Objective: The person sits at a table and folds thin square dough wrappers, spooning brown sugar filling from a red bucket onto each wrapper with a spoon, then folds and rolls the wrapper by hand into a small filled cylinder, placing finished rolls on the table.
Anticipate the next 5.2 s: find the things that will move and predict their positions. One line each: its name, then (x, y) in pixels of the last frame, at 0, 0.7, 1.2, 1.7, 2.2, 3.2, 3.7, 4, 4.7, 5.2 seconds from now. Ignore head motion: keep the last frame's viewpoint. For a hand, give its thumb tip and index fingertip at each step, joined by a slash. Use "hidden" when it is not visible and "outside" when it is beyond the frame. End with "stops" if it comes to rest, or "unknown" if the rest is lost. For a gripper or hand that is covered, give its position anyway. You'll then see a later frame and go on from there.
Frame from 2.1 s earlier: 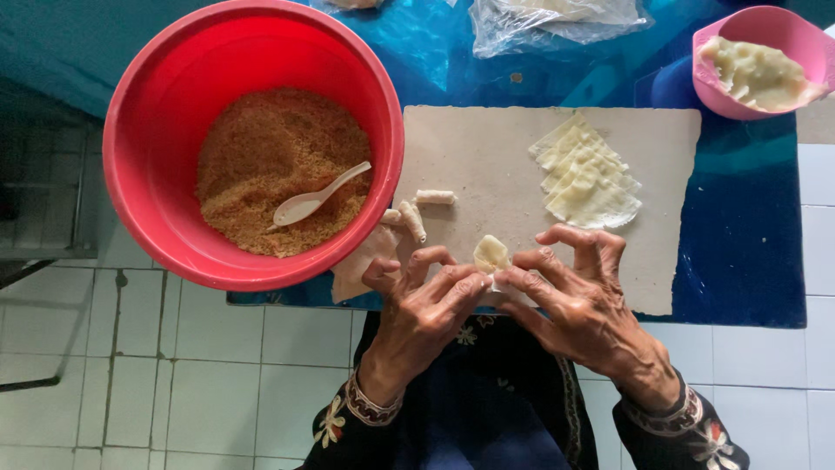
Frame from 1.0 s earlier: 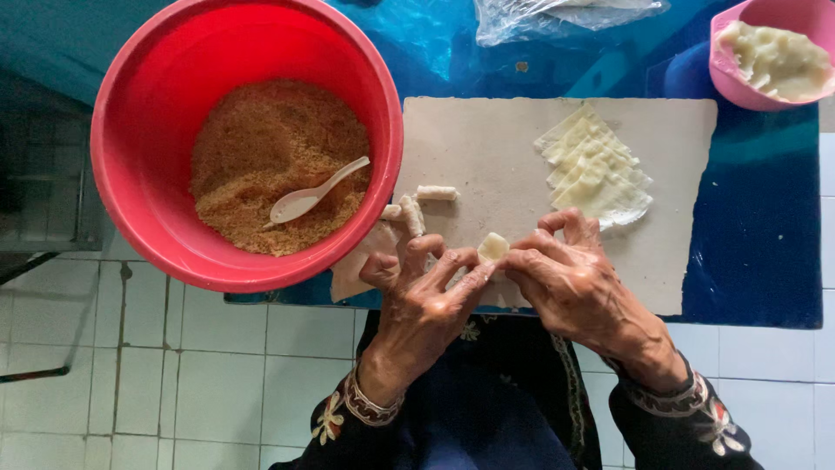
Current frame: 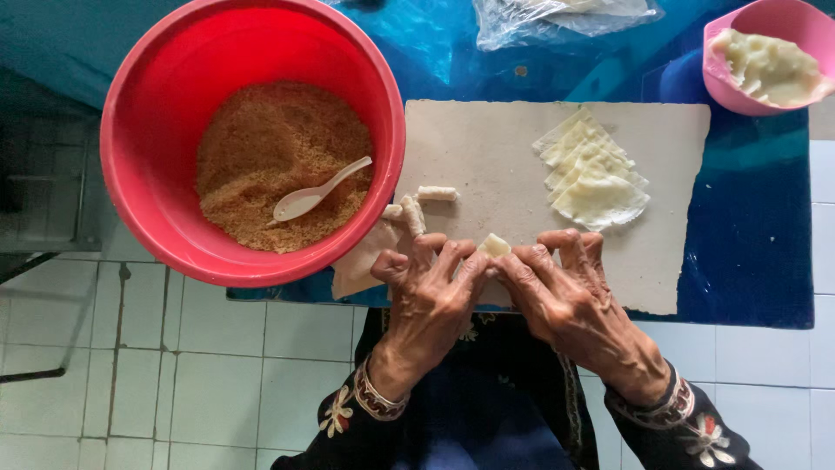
thin square dough wrapper: (493, 252) (492, 263) (495, 261) (494, 260) (495, 259) (486, 236) (470, 209) (413, 190) stops
thin square dough wrapper: hidden hidden hidden hidden hidden hidden hidden hidden (603, 184) (642, 126)
left hand: (483, 274)/(484, 264) (470, 301)/(488, 271) (481, 288)/(486, 264) (481, 287)/(490, 262) (479, 279)/(486, 255) (466, 266)/(479, 231) (379, 290)/(349, 279) (400, 291)/(378, 278) (572, 258)/(578, 214) (584, 247)/(576, 197)
right hand: (514, 287)/(500, 258) (510, 283)/(502, 268) (510, 288)/(504, 265) (514, 282)/(505, 260) (512, 274)/(503, 260) (508, 259)/(499, 227) (469, 224)/(467, 193) (433, 222)/(437, 189) (640, 196)/(647, 182) (692, 114)/(693, 112)

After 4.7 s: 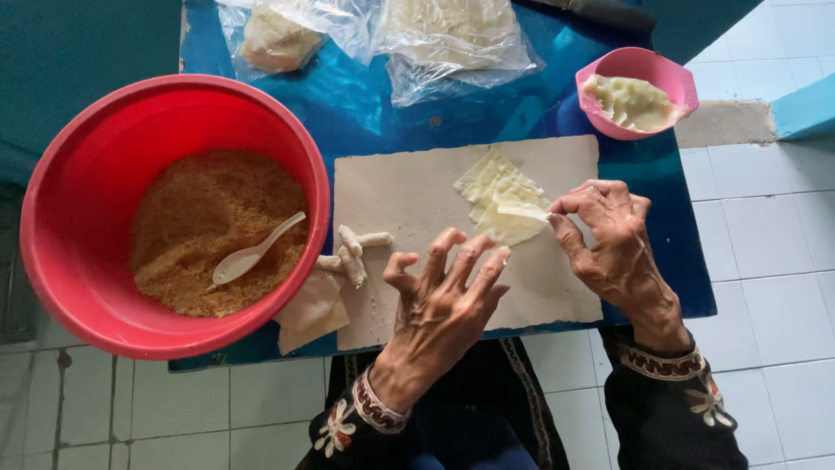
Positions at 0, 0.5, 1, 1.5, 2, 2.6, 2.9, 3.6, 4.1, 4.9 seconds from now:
white plastic spoon: (254, 253) (254, 253) (254, 253) (254, 253) (255, 236) (235, 205) (241, 226) (437, 251) (466, 292) (487, 292)
thin square dough wrapper: (522, 215) (544, 162) (523, 173) (433, 301) stops
left hand: (501, 287)/(498, 247) (514, 274)/(498, 230) (466, 291)/(462, 248) (405, 336)/(405, 326) (397, 323)/(390, 321) (394, 324)/(385, 317) (396, 326)/(385, 317) (395, 336)/(388, 329) (402, 332)/(389, 311) (404, 335)/(393, 308)
right hand: (552, 223)/(555, 211) (578, 151)/(580, 148) (552, 182)/(560, 177) (452, 333)/(442, 317) (270, 205)/(276, 201) (250, 213)/(223, 204) (233, 230)/(208, 217) (452, 248)/(438, 243) (488, 298)/(466, 285) (528, 303)/(487, 296)

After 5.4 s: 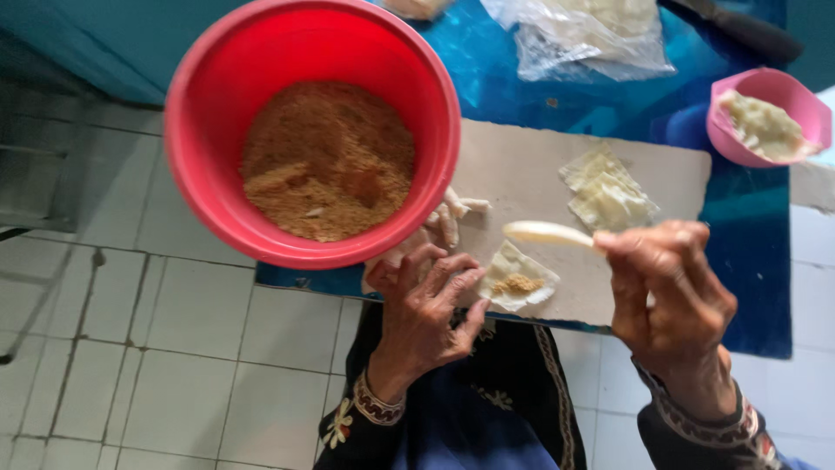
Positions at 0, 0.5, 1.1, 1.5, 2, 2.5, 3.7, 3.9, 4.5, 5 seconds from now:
white plastic spoon: (564, 235) (371, 171) stops
thin square dough wrapper: (517, 278) (517, 278) (517, 278) (508, 278) (507, 282) (507, 280) (501, 272) (500, 271) (499, 265) (498, 261)
left hand: (483, 304)/(479, 273) (478, 300)/(476, 274) (482, 298)/(477, 274) (478, 290)/(471, 272) (485, 290)/(480, 283) (501, 293)/(491, 290) (487, 294)/(491, 279) (479, 309)/(488, 289) (479, 292)/(491, 279) (485, 282)/(495, 268)
right hand: (608, 244)/(600, 233) (525, 242)/(510, 215) (558, 292)/(563, 281) (540, 291)/(546, 278) (530, 296)/(537, 278) (530, 313)/(523, 283) (511, 293)/(517, 280) (509, 292)/(514, 279) (510, 292)/(512, 275) (518, 280)/(516, 271)

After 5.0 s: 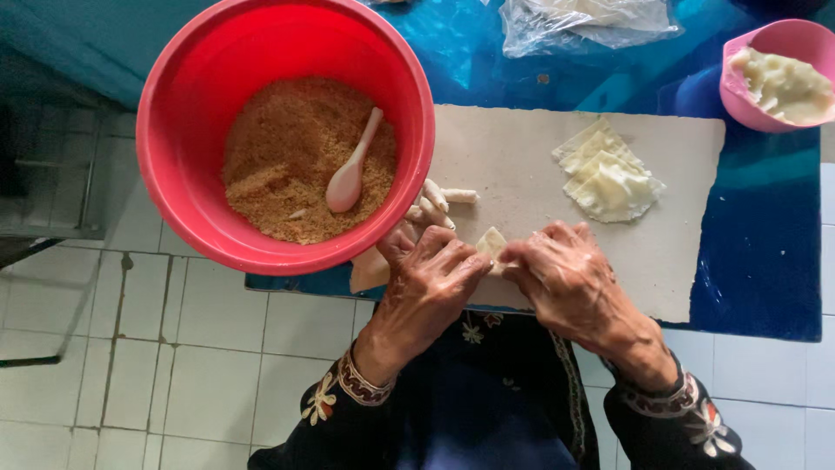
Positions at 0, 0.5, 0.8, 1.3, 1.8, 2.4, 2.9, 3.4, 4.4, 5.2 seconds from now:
thin square dough wrapper: (492, 249) (494, 248) (493, 246) (491, 244) (494, 249) (496, 244) (490, 240) (489, 218) (450, 185) (450, 185)
left hand: (477, 273)/(486, 258) (473, 279)/(492, 257) (480, 275)/(489, 253) (477, 267)/(489, 242) (485, 259)/(485, 247) (474, 262)/(490, 239) (472, 254)/(483, 230) (419, 272)/(423, 259) (448, 293)/(443, 271) (578, 234)/(605, 171)
right hand: (512, 269)/(509, 259) (515, 278)/(499, 263) (517, 272)/(501, 260) (504, 256)/(501, 243) (505, 262)/(501, 247) (515, 259)/(503, 245) (514, 256)/(501, 240) (487, 241)/(503, 197) (605, 223)/(613, 199) (644, 190)/(651, 178)

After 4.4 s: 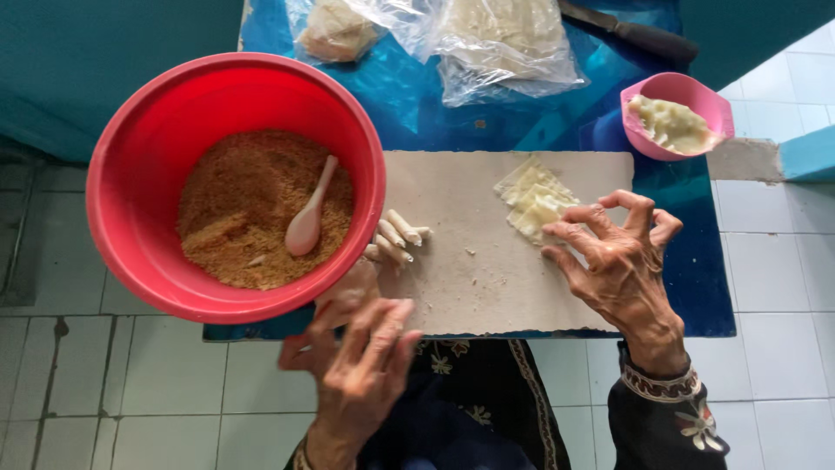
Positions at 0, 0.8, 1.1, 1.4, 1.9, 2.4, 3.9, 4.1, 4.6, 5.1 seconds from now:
white plastic spoon: (311, 210) (311, 210) (311, 210) (311, 210) (311, 210) (311, 210) (372, 191) (476, 221) (507, 270) (504, 275)
thin square dough wrapper: hidden (547, 212) (560, 170) (601, 125) (473, 277) (481, 280) stops
left hand: (409, 330)/(402, 309) (524, 264)/(539, 206) (530, 266)/(526, 221) (536, 269)/(526, 222) (452, 313)/(456, 292) (446, 305)/(439, 277) (441, 309)/(432, 273) (444, 311)/(431, 271) (444, 303)/(441, 281) (457, 307)/(451, 283)
right hand: (546, 252)/(549, 231) (575, 220)/(579, 211) (602, 158)/(602, 158) (631, 113)/(631, 118) (497, 306)/(485, 296) (350, 212)/(330, 200) (399, 173)/(382, 171) (513, 213)/(491, 207) (538, 274)/(522, 259) (553, 276)/(526, 265)

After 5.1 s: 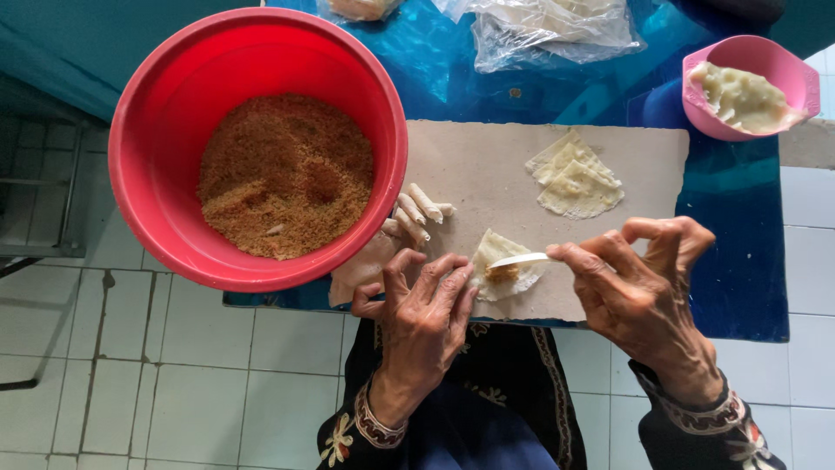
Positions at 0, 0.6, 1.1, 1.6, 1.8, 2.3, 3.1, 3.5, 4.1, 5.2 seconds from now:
white plastic spoon: (527, 258) (486, 179) (323, 186) stops
left hand: (472, 289)/(467, 264) (466, 288)/(453, 263) (462, 284)/(453, 274) (471, 287)/(469, 277) (485, 285)/(477, 273) (494, 287)/(488, 280) (492, 291)/(486, 285) (492, 296)/(489, 288) (492, 296)/(491, 289) (484, 289)/(486, 277)
right hand: (580, 263)/(551, 249) (529, 189)/(502, 177) (503, 221)/(492, 203) (523, 273)/(535, 262) (508, 287)/(516, 267) (515, 273)/(525, 266) (515, 283)/(526, 274) (516, 287)/(523, 271) (519, 289)/(522, 276) (503, 307)/(497, 278)

